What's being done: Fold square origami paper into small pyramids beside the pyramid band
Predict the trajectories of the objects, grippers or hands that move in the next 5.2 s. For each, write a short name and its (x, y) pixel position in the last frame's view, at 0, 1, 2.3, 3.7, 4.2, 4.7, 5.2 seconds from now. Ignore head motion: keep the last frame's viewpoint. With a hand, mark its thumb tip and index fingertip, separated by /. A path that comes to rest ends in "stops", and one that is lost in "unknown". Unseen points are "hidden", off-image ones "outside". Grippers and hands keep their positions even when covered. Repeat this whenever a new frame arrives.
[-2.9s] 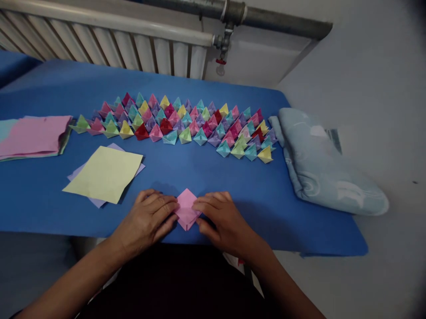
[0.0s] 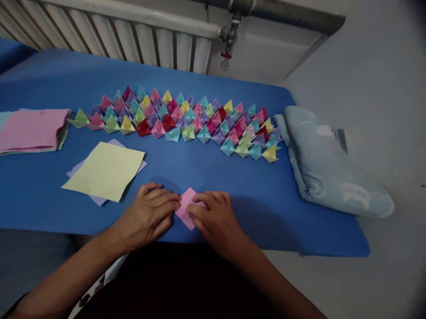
pink folded origami paper: (188, 208) (189, 208) (190, 208) (190, 205) (188, 203) (187, 183) (195, 189)
left hand: (172, 211)/(182, 207) (177, 205)/(178, 206) (179, 200)/(174, 204) (168, 209)/(182, 202) (179, 196)/(185, 189) (187, 191)/(183, 186) (184, 186)/(186, 189)
right hand: (193, 211)/(188, 216) (191, 204)/(192, 210) (190, 202)/(194, 206) (193, 180)/(198, 187) (221, 195)/(223, 200) (197, 199)/(197, 186) (203, 191)/(200, 193)

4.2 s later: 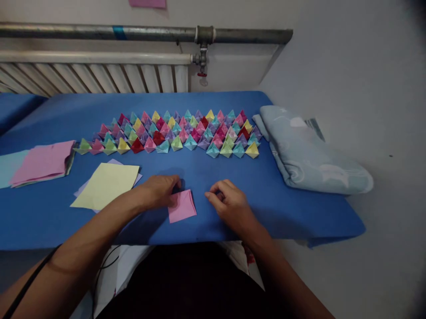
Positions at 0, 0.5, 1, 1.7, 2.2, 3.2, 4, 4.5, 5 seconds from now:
pink folded origami paper: (182, 206) (175, 185) (182, 189) (186, 205) (187, 200) (187, 200) (189, 200) (184, 197) (185, 196)
left hand: (172, 200)/(177, 193) (175, 192)/(173, 189) (171, 188)/(174, 190) (176, 212)/(180, 206) (178, 202)/(177, 204) (179, 198)/(174, 204) (180, 204)/(185, 201) (176, 212)/(186, 205) (175, 215)/(186, 205)
right hand: (208, 193)/(210, 197) (183, 197)/(184, 186) (190, 191)/(187, 192) (197, 209)/(192, 209) (198, 200)/(199, 205) (197, 199)/(200, 206) (198, 200)/(201, 206) (194, 206)/(186, 204) (186, 216)/(182, 200)

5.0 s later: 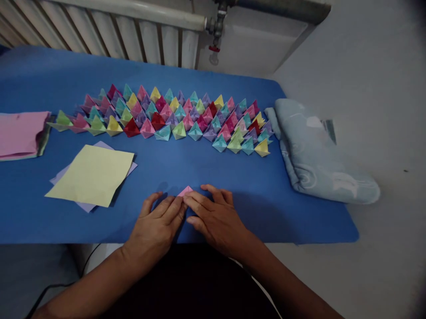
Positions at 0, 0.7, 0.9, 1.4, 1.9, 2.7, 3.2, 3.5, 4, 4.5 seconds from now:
pink folded origami paper: (187, 194) (185, 198) (184, 198) (190, 197) (190, 198) (191, 188) (192, 181) (200, 177) (194, 179) (191, 174)
left hand: (176, 215)/(188, 204) (161, 226)/(175, 207) (164, 221)/(174, 203) (175, 219)/(187, 203) (182, 215)/(189, 203) unknown
right hand: (188, 216)/(183, 198) (186, 214)/(183, 196) (186, 216)/(183, 197) (197, 203)/(190, 191) (211, 220)/(203, 206) (226, 210)/(219, 203) (207, 201)/(207, 200) (198, 186)/(198, 186) (199, 182)/(195, 179) (199, 182)/(192, 178)

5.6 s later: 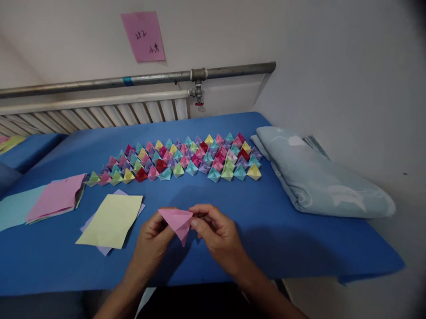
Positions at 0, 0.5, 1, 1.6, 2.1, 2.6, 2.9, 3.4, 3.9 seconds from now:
pink folded origami paper: (178, 222) (174, 230) (172, 219) (177, 211) (185, 218) (183, 221) (186, 222) (181, 227) (179, 228)
left hand: (181, 219)/(181, 212) (181, 227)/(178, 218) (176, 219)/(176, 215) (179, 212)/(180, 209) (181, 218)/(181, 210) (178, 223)/(182, 217) (177, 226)/(182, 220) (179, 226)/(172, 224) (181, 227)/(175, 213)
right hand: (194, 217)/(189, 212) (193, 221)/(182, 215) (195, 219)/(186, 212) (187, 219)/(179, 211) (196, 217)/(188, 211) (195, 224)/(183, 214) (198, 223)/(185, 219) (195, 226)/(179, 227) (182, 220)/(182, 225)

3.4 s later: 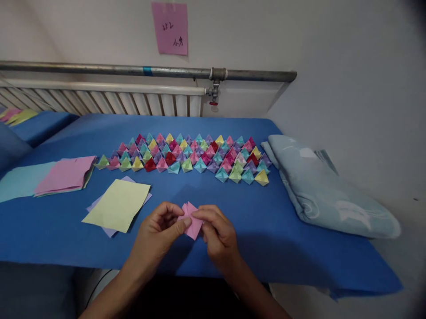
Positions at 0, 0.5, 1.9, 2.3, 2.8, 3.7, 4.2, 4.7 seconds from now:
pink folded origami paper: (191, 220) (189, 221) (193, 241) (194, 240) (193, 230) (188, 225) (186, 223) (189, 227)
left hand: (190, 218)/(182, 216) (191, 219)/(184, 206) (191, 231)/(193, 234) (192, 226)/(193, 233) (190, 220)/(189, 225) (187, 210)/(179, 224) (188, 208)/(178, 222) (190, 211)/(184, 223)
right hand: (204, 220)/(190, 219) (192, 213)/(191, 218) (195, 225)/(192, 230) (196, 221)/(193, 227) (194, 224)/(195, 232) (192, 235)/(195, 243) (189, 234)/(193, 236) (196, 232)/(195, 220)

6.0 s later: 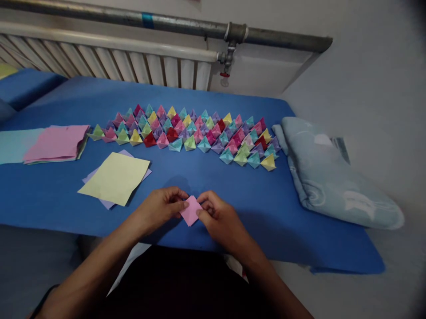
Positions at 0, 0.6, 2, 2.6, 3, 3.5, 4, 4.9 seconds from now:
left hand: (193, 205)/(191, 203) (181, 211)/(187, 209) (185, 219)/(188, 214) (184, 218)/(188, 212) (184, 213)/(187, 211) (182, 214)/(189, 211) (183, 215)/(191, 215) (187, 213)/(192, 214)
right hand: (198, 211)/(195, 205) (201, 214)/(191, 209) (198, 220)/(194, 220) (201, 217)/(195, 219) (204, 215)/(198, 218) (207, 215)/(195, 214) (204, 217)/(193, 215) (205, 213)/(201, 219)

